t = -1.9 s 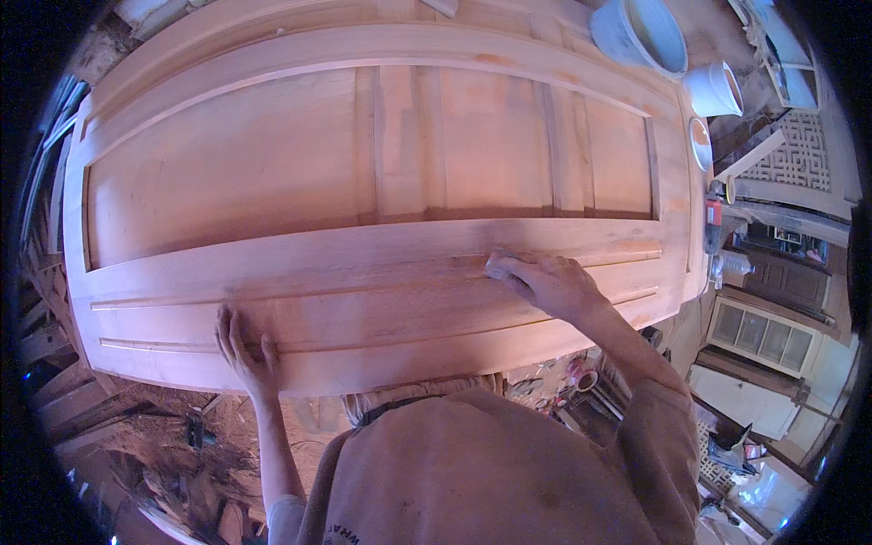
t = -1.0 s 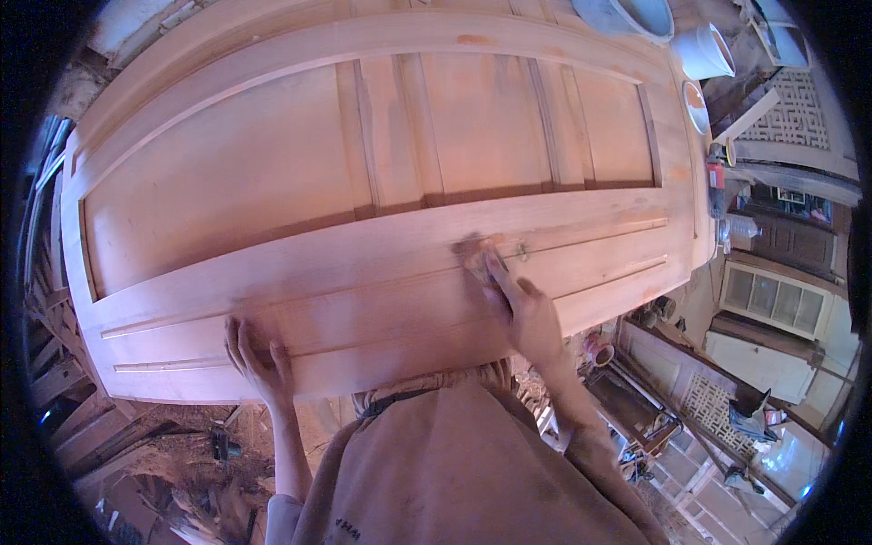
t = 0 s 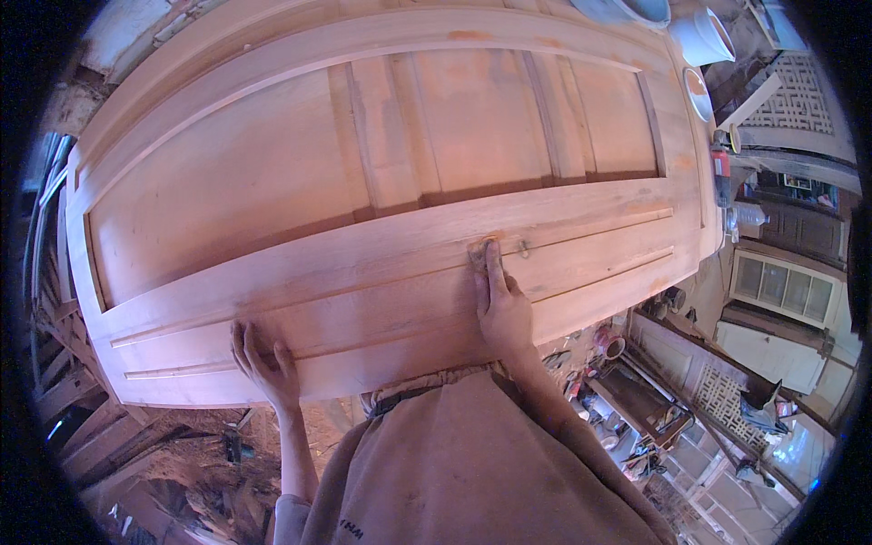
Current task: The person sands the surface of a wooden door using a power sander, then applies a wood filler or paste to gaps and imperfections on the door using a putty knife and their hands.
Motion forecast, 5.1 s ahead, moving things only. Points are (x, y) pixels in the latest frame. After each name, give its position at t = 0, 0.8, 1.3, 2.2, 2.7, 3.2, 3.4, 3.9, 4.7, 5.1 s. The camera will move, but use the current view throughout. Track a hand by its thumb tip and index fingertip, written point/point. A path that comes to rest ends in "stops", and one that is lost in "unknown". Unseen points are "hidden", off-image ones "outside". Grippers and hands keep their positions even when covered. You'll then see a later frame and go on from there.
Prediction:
putty knife with dark handle: (485, 278) (528, 262) (561, 301) (536, 269) (530, 260) (527, 263) (589, 256) (554, 240) (598, 351) (607, 384)
right hand: (480, 280)/(494, 243) (530, 268)/(515, 239) (575, 281)/(552, 277) (542, 276)/(554, 245) (529, 260)/(537, 231) (521, 269)/(537, 237) (570, 256)/(578, 224) (546, 251)/(537, 236) (623, 347)/(600, 334) (620, 373)/(604, 377)

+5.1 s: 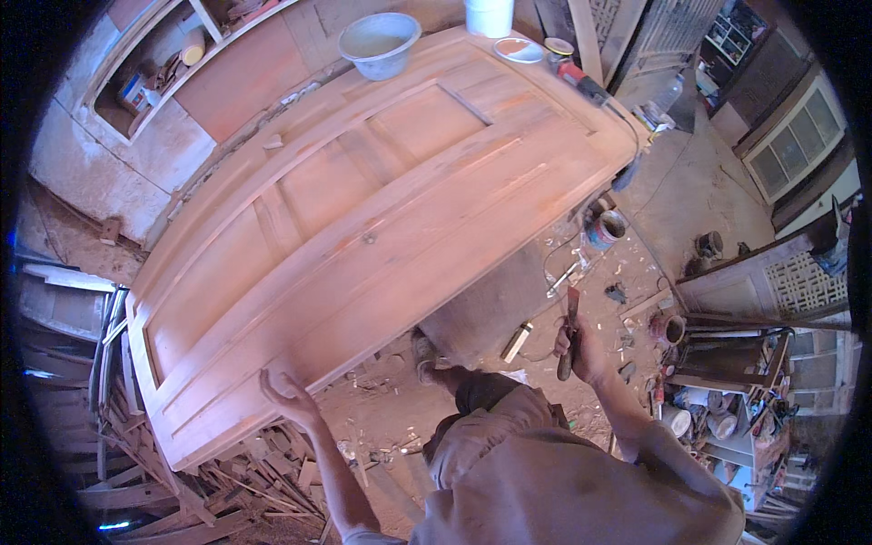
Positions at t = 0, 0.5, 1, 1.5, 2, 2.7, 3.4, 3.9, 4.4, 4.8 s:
putty knife with dark handle: (570, 331) (577, 244) (582, 278) (589, 208) (570, 207) (594, 229) (620, 167) (608, 129) (611, 72) (530, 4)
left hand: (284, 374)/(263, 371) (448, 270)/(429, 244) (467, 254)/(444, 231) (460, 248)/(442, 232) (554, 247)/(537, 231) (592, 250)/(577, 230) (570, 239)/(535, 236) (541, 246)/(539, 248) (526, 273)/(523, 269) (517, 287)/(511, 275)
right hand: (575, 311)/(561, 325) (571, 237)/(565, 252) (576, 278)/(574, 283) (586, 206)/(593, 206) (569, 209)/(578, 208) (588, 226)/(596, 232) (611, 157)/(617, 170) (599, 120)/(604, 133) (608, 64)/(598, 66) outside

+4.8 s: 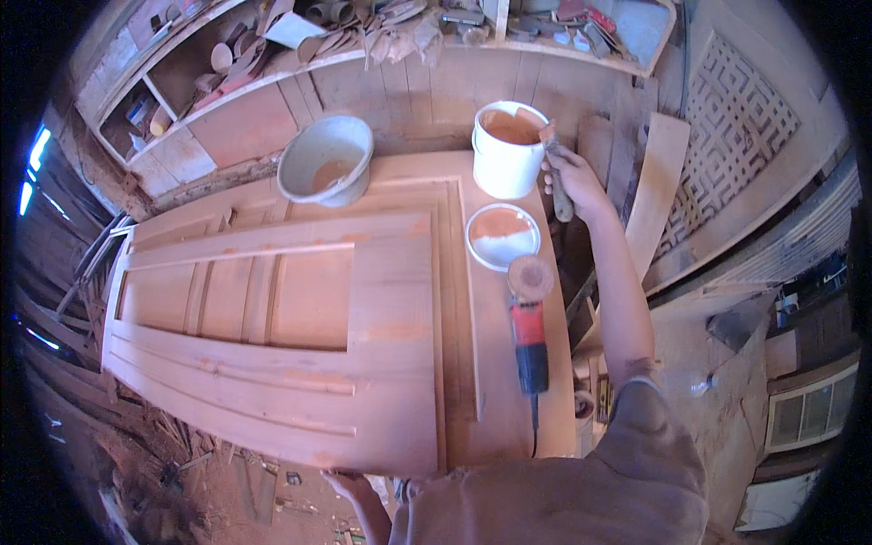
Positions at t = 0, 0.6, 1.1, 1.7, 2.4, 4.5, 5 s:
putty knife with dark handle: (556, 170) (539, 126) hidden hidden hidden (540, 124) (551, 137)
left hand: (318, 469)/(327, 456) (322, 391)/(321, 390) (332, 343)/(328, 346) (336, 331)/(331, 334) (341, 325)/(336, 328) unknown
right hand: (551, 157)/(544, 152) (548, 137)/(537, 135) (523, 136)/(527, 138) (521, 130)/(524, 133) (520, 138)/(519, 134) (541, 133)/(548, 125) (558, 126)/(550, 129)

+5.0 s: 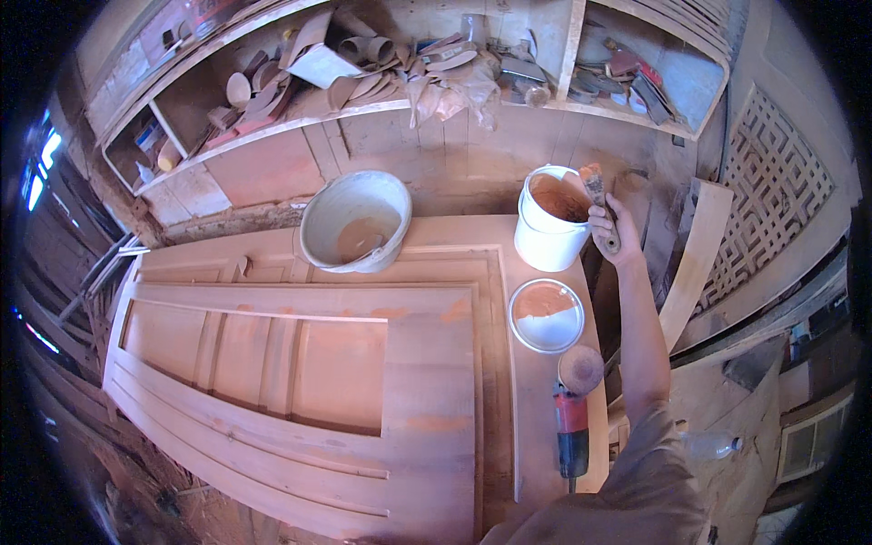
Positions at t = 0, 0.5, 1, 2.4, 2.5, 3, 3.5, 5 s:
putty knife with dark handle: (601, 207) (636, 332) (540, 488) outside outside outside (233, 520) (241, 439)
right hand: (608, 195)/(600, 198) (654, 301)/(652, 304) (564, 470)/(542, 480) outside outside (289, 538)/(301, 523) (240, 515)/(234, 509) (237, 437)/(246, 426)

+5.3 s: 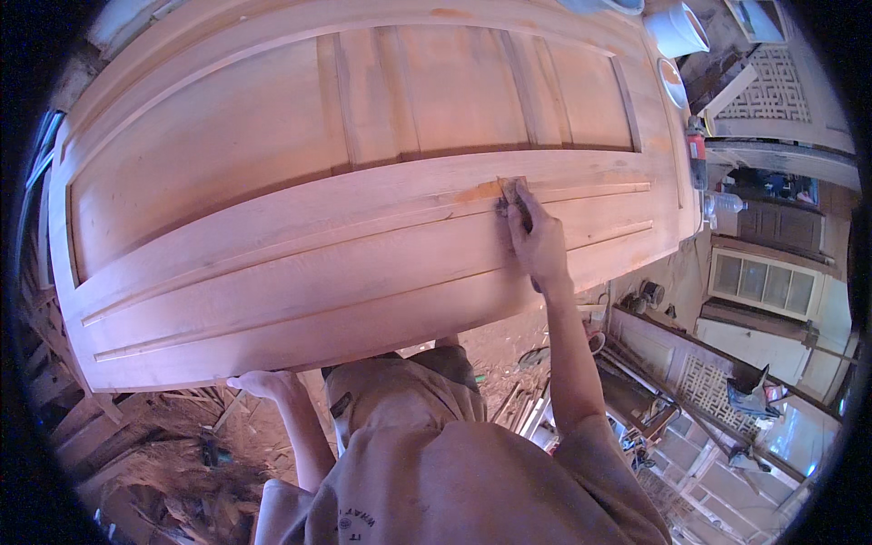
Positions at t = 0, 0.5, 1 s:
putty knife with dark handle: (522, 211) (546, 227) (499, 205)
right hand: (518, 212)/(522, 194) (536, 215)/(540, 197) (500, 216)/(482, 190)

